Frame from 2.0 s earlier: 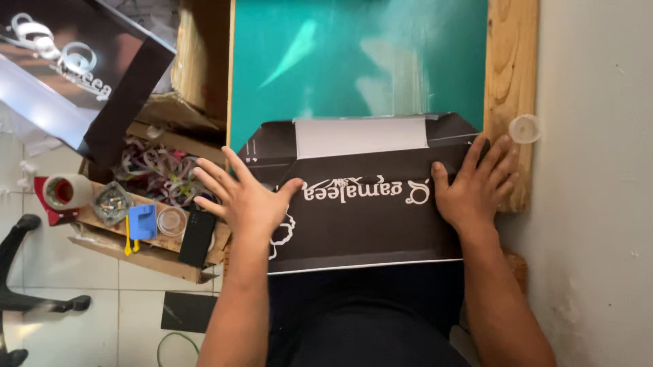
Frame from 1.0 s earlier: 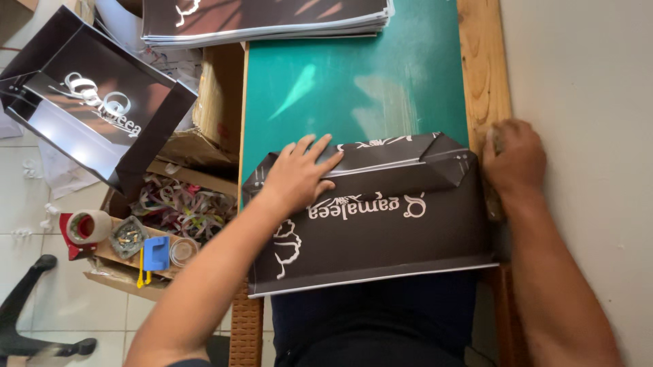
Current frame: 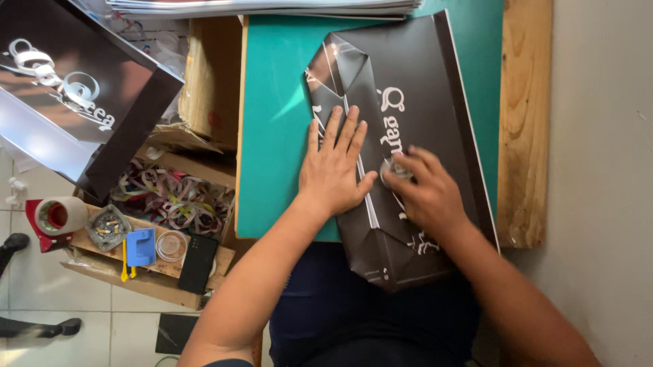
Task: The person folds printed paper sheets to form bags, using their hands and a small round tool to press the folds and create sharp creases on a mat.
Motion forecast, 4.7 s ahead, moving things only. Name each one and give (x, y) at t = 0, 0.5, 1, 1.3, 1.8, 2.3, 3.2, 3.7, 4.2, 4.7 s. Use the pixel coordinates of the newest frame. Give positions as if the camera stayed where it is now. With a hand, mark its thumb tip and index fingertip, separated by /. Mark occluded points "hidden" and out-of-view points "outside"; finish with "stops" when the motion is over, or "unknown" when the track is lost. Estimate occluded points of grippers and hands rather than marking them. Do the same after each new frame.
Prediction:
dark brown printed paper bag: (404, 153) (392, 155) (405, 156) (417, 162) (417, 168) (423, 147) (422, 150) (421, 160) stops
small round clear plastic tool: (394, 171) (365, 57) (405, 229) (408, 257) (400, 249) (349, 127) (349, 177) (344, 236) (508, 164) (526, 159)
left hand: (374, 175)/(361, 120) (373, 177)/(358, 122) (375, 175)/(363, 120) (388, 170)/(386, 115) (355, 221)/(326, 191) (383, 252)/(353, 214) (382, 250)/(348, 210) (358, 264)/(309, 211) (319, 183)/(271, 138) (378, 80)/(354, 40)
right hand: (402, 186)/(387, 174) (364, 67)/(354, 57) (402, 253)/(397, 231) (404, 272)/(399, 255) (399, 261)/(391, 243) (357, 141)/(342, 131) (354, 193)/(341, 178) (358, 255)/(338, 240) (509, 176)/(507, 164) (397, 166)/(398, 128)

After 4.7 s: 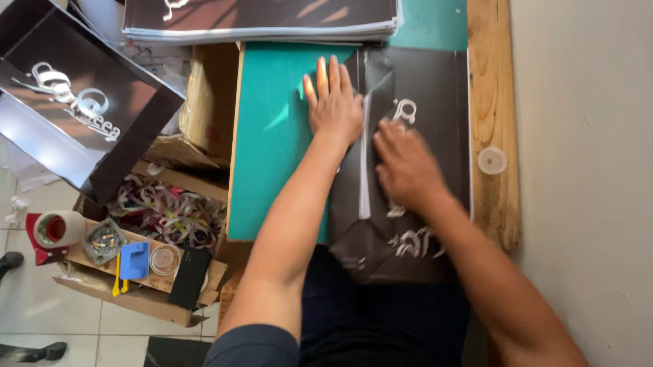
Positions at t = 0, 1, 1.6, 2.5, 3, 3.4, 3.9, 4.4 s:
dark brown printed paper bag: (401, 165) (368, 218) (358, 220) (347, 218) (348, 215) (346, 217) (336, 214) (315, 215)
left hand: (362, 95)/(340, 62) (349, 132)/(338, 104) (353, 143)/(347, 107) (352, 144)/(346, 94) (351, 143)/(351, 98) (353, 138)/(355, 110) (358, 130)/(353, 103) (363, 133)/(364, 108)
right hand: (380, 168)/(380, 133) (360, 166)/(354, 139) (355, 131)/(378, 86) (370, 176)/(358, 127) (364, 174)/(358, 127) (364, 176)/(359, 129) (479, 161)/(458, 137) (485, 185)/(484, 162)

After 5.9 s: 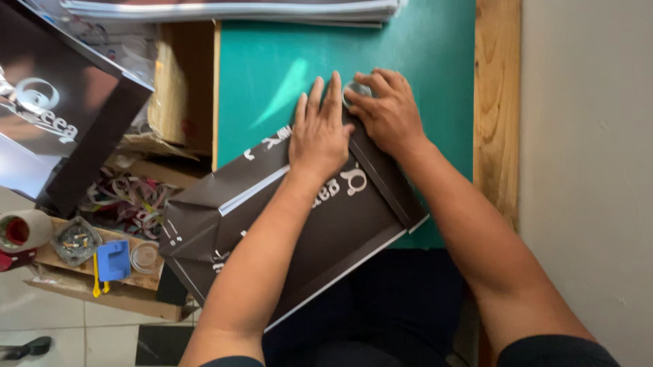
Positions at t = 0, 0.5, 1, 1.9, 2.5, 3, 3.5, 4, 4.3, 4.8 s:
dark brown printed paper bag: (296, 216) (296, 209) (288, 213) (293, 217) (294, 209) (283, 211) (284, 226) (286, 133) (352, 207) (350, 221)
small round clear plastic tool: (356, 96) (410, 189) (398, 183) (414, 236) (370, 137) (387, 160) (471, 191) (489, 193) (485, 183) (485, 183)
left hand: (352, 127)/(333, 74) (353, 126)/(341, 75) (351, 124)/(363, 103) (352, 128)/(353, 90) (348, 130)/(340, 81) (338, 129)/(363, 100) (349, 172)/(364, 141) (201, 256)/(210, 244) (376, 307)/(371, 301) (348, 147)/(333, 84)
right hand: (353, 108)/(346, 91) (408, 204)/(403, 186) (398, 199)/(394, 186) (413, 254)/(408, 241) (370, 154)/(363, 140) (389, 175)/(384, 163) (471, 208)/(473, 196) (503, 220)/(498, 204) (368, 179)/(393, 136) (350, 167)/(362, 113)

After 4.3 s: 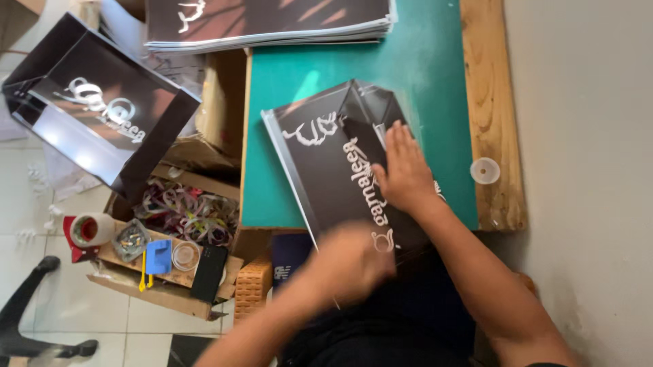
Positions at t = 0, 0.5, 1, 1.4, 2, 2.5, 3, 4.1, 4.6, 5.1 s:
dark brown printed paper bag: (359, 183) (360, 205) (357, 200) (363, 198) (362, 202) (363, 200) (361, 198) (365, 194) (366, 196) (360, 204)
left hand: (381, 267)/(377, 264) (357, 143)/(344, 93) (340, 137)/(324, 115) (342, 133)/(325, 119) (329, 130)/(328, 128) (296, 167)/(292, 153) (328, 139)/(318, 128) (360, 172)/(357, 124) (358, 171)/(357, 126) (369, 139)/(355, 131)
right hand: (374, 166)/(392, 128) (359, 158)/(367, 113) (359, 155)/(362, 116) (359, 154)/(351, 124) (360, 155)/(361, 114) (359, 156)/(357, 116) (360, 153)/(362, 114) (361, 149)/(371, 101) (364, 149)/(363, 105) (380, 153)/(398, 111)

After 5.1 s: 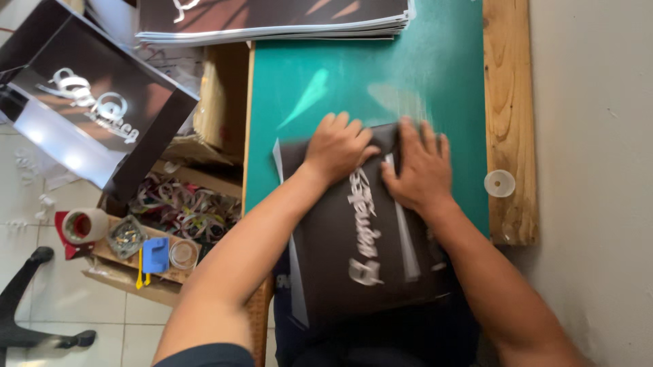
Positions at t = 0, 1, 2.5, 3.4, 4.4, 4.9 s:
dark brown printed paper bag: (365, 219) (320, 168) (314, 140) (314, 138) (315, 152) (313, 155)
small round clear plastic tool: (499, 183) (496, 185) (403, 137) (399, 90) (385, 128) (404, 132)
left hand: (374, 150)/(360, 141) (396, 190)/(389, 153) unknown
right hand: (386, 164)/(406, 119) (482, 203)/(497, 177) (396, 143)/(392, 128) (391, 98)/(389, 85) (384, 138)/(377, 128) (400, 141)/(396, 128)

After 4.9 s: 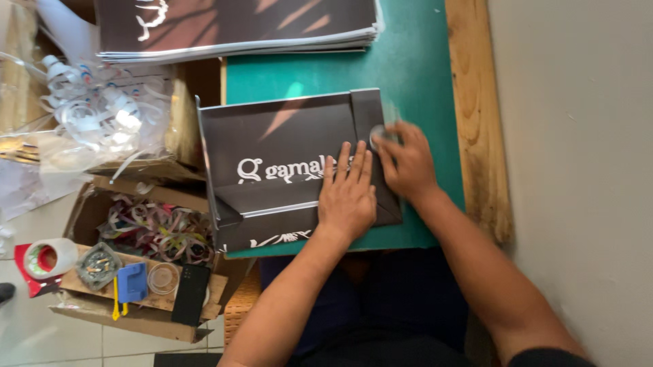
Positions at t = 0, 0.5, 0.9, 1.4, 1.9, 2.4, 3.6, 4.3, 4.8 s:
dark brown printed paper bag: (298, 171) (309, 169) (308, 166) (255, 156) outside (64, 133) (59, 141) stops
small round clear plastic tool: (384, 139) (405, 216) (464, 175) (469, 171) (468, 166) (465, 167) (458, 163) (454, 151) (455, 152)
left hand: (375, 189)/(367, 151) (373, 197)/(388, 170) (392, 185)/(397, 176) (265, 55)/(258, 60) (69, 176)/(85, 177) (107, 190)/(123, 188) (314, 182)/(303, 165) (318, 166)/(307, 161) (321, 165)/(310, 161)
right hand: (380, 148)/(375, 137) (405, 227)/(397, 214) (459, 182)/(456, 171) (468, 179)/(467, 168) (465, 176)/(464, 167) (461, 177)/(461, 164) (446, 168)/(457, 156) (441, 157)/(454, 143) (442, 160)/(456, 145)

